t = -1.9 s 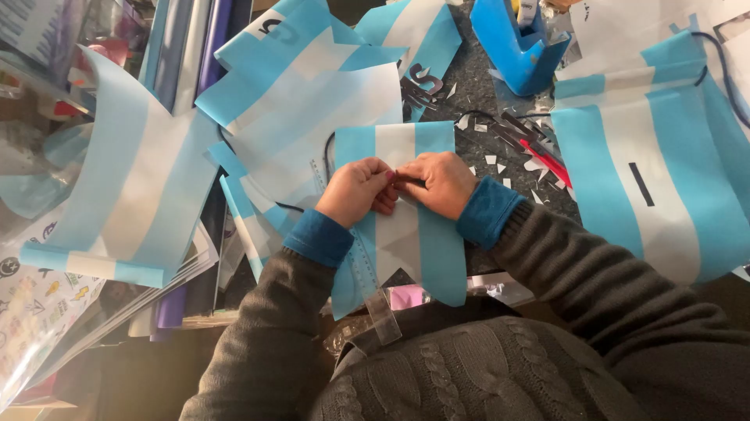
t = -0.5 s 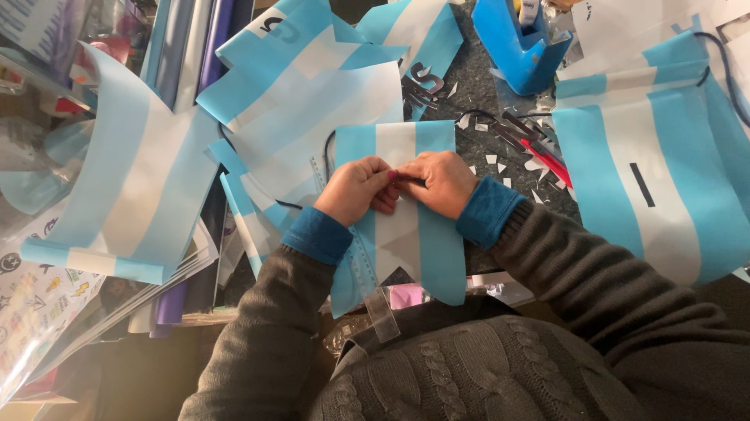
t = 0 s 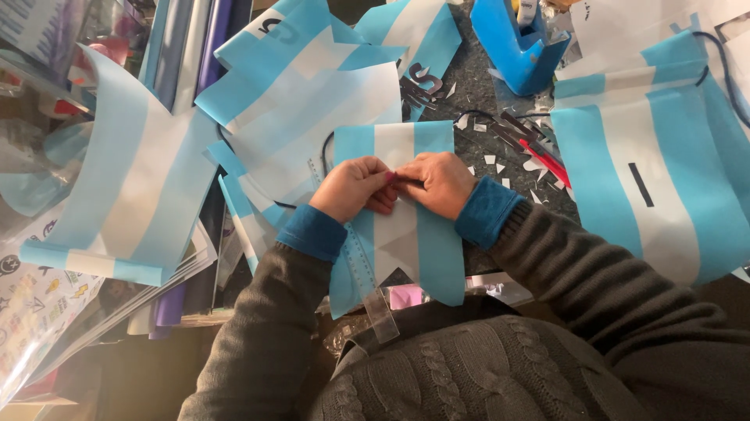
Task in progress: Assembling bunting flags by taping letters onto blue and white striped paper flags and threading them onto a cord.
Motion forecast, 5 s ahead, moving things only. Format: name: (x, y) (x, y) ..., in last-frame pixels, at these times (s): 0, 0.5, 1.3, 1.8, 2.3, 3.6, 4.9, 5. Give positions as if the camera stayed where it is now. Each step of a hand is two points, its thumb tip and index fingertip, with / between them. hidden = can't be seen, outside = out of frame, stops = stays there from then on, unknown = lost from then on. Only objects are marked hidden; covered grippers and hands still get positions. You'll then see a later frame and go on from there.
right hand: (401, 187)/(393, 177) (401, 187)/(392, 182) (407, 185)/(395, 180) (406, 179)/(397, 176) stops

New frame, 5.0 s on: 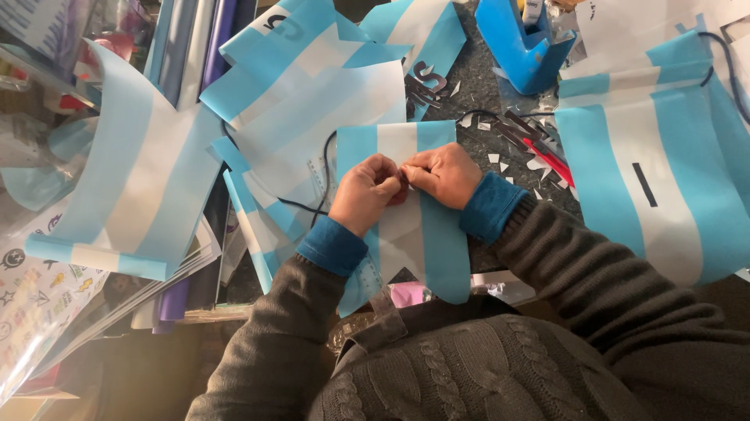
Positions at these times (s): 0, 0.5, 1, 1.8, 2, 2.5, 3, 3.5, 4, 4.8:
black letter T sticker: hidden (402, 175) (402, 181) (387, 184) (389, 170) (386, 179) (386, 181) (388, 219) (402, 202) (437, 179)
white T-shaped backing paper: hidden hidden hidden (397, 178) (399, 169) (398, 182) (396, 185) (409, 216) (441, 152) (519, 118)
left hand: (400, 177)/(397, 177) (400, 180)/(392, 180) (399, 182)/(399, 180) (392, 221)/(394, 217) (406, 220)/(390, 206) (384, 193)/(391, 187) (384, 192)/(395, 192) (379, 190)/(392, 189) (401, 206)/(417, 205) (453, 135)/(467, 153)
right hand: (407, 171)/(400, 173) (408, 168)/(402, 174) (405, 170)/(398, 177) (407, 165)/(399, 171) (414, 157)/(403, 165) (414, 180)/(397, 177) (416, 183)/(397, 179) (428, 208)/(409, 197) (468, 149)/(461, 140) (508, 143)/(518, 126)

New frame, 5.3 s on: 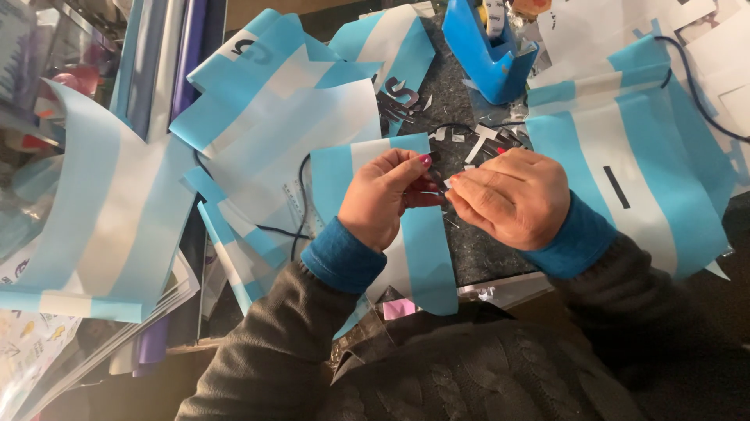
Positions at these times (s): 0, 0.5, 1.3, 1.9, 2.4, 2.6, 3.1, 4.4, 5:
black letter T sticker: (431, 181) (426, 171) (432, 179) (473, 73) (460, 82) (442, 85) (406, 137) (411, 135) (415, 121)
clear plastic ruler with orange sticker: (301, 209) (301, 209) (301, 209) (301, 209) (301, 209) (337, 252) (353, 244) (384, 226) (386, 230)
left hand: (419, 158)/(423, 163) (410, 149)/(415, 155) (437, 188)/(422, 156) (352, 219)/(351, 192) (284, 259)/(284, 238) (348, 295)/(329, 241) (368, 299)/(355, 238) (368, 279)/(387, 266) (398, 212)/(384, 147)
right hand: (452, 190)/(456, 180) (469, 192)/(463, 165) (447, 168)/(450, 169) (462, 142)/(482, 70) (449, 156)/(463, 90) (435, 160)/(445, 95) (408, 223)/(412, 144) (408, 220)/(415, 142) (405, 220)/(419, 126)

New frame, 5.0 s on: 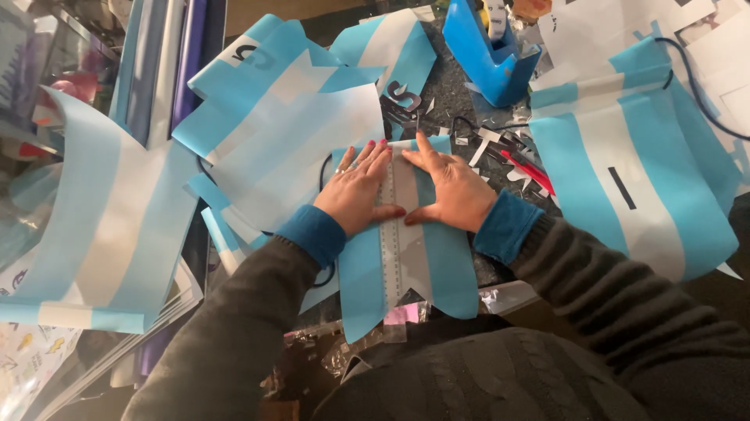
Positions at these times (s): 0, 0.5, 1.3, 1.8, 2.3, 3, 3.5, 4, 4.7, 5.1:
black letter T sticker: (418, 124) (416, 128) (416, 129) (417, 131) (418, 129) (417, 129) (418, 129) (418, 130) (409, 197) (399, 193)
left hand: (402, 215)/(387, 150) (407, 213)/(384, 152) (404, 209)/(382, 149) (402, 240)/(383, 149) (394, 240)/(372, 149) stops
right hand: (409, 224)/(422, 129) (411, 224)/(422, 134) (411, 224)/(421, 135) (415, 225)/(421, 134) (413, 224)/(422, 134) (412, 225)/(421, 135) (414, 225)/(421, 134) (414, 225)/(421, 135) (436, 179)/(426, 184) (416, 179)/(412, 190)

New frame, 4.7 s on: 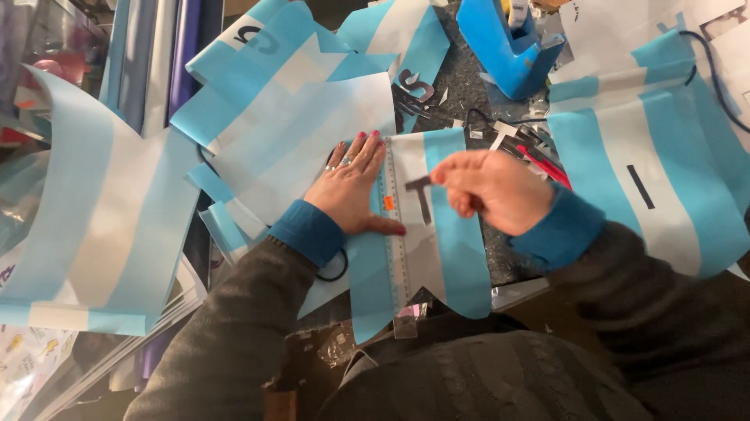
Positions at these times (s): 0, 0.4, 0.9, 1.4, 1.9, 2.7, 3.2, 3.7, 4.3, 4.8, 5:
black letter T sticker: (421, 195) (408, 190) (405, 194) (406, 194) (408, 198) stops
right hand: (449, 177)/(438, 182) (426, 176)/(421, 188) (432, 180)/(421, 191) (435, 180)/(422, 191) (434, 182)/(424, 192) (434, 180)/(423, 195) (432, 181)/(422, 197) (422, 183)/(425, 201) (418, 187)/(418, 200) (407, 191)/(418, 207) (409, 190)/(417, 204)

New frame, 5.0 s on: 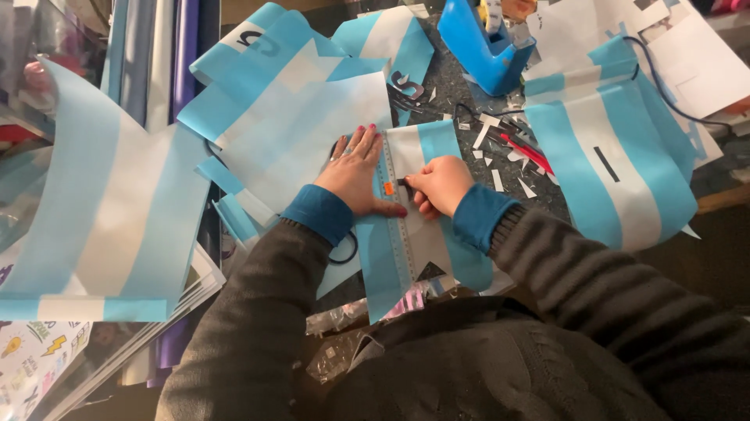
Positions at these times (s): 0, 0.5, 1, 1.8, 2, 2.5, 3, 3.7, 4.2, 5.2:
black letter T sticker: (407, 188) (406, 187) (408, 190) (411, 191) (409, 189) (415, 204) stops
clear plastic ruler with orange sticker: (395, 218) (394, 219) (395, 220) (394, 219) (394, 219) (387, 219) (374, 178) (369, 224) stops
left hand: (403, 220)/(374, 135) (402, 219)/(374, 135) (402, 219)/(373, 136) (401, 221)/(371, 137) (400, 222)/(371, 136) (394, 219)/(371, 135) (408, 222)/(411, 182) (446, 244)/(415, 178) (366, 202)/(344, 165) (455, 263)/(424, 220)
right hand: (408, 176)/(415, 190) (407, 175)/(414, 189) (409, 178)/(428, 193) (430, 198)/(400, 185) (439, 211)/(402, 196) (445, 178)/(413, 166) (429, 192)/(418, 187) (444, 170)/(428, 146) (466, 154)/(454, 136) (394, 193)/(422, 180)

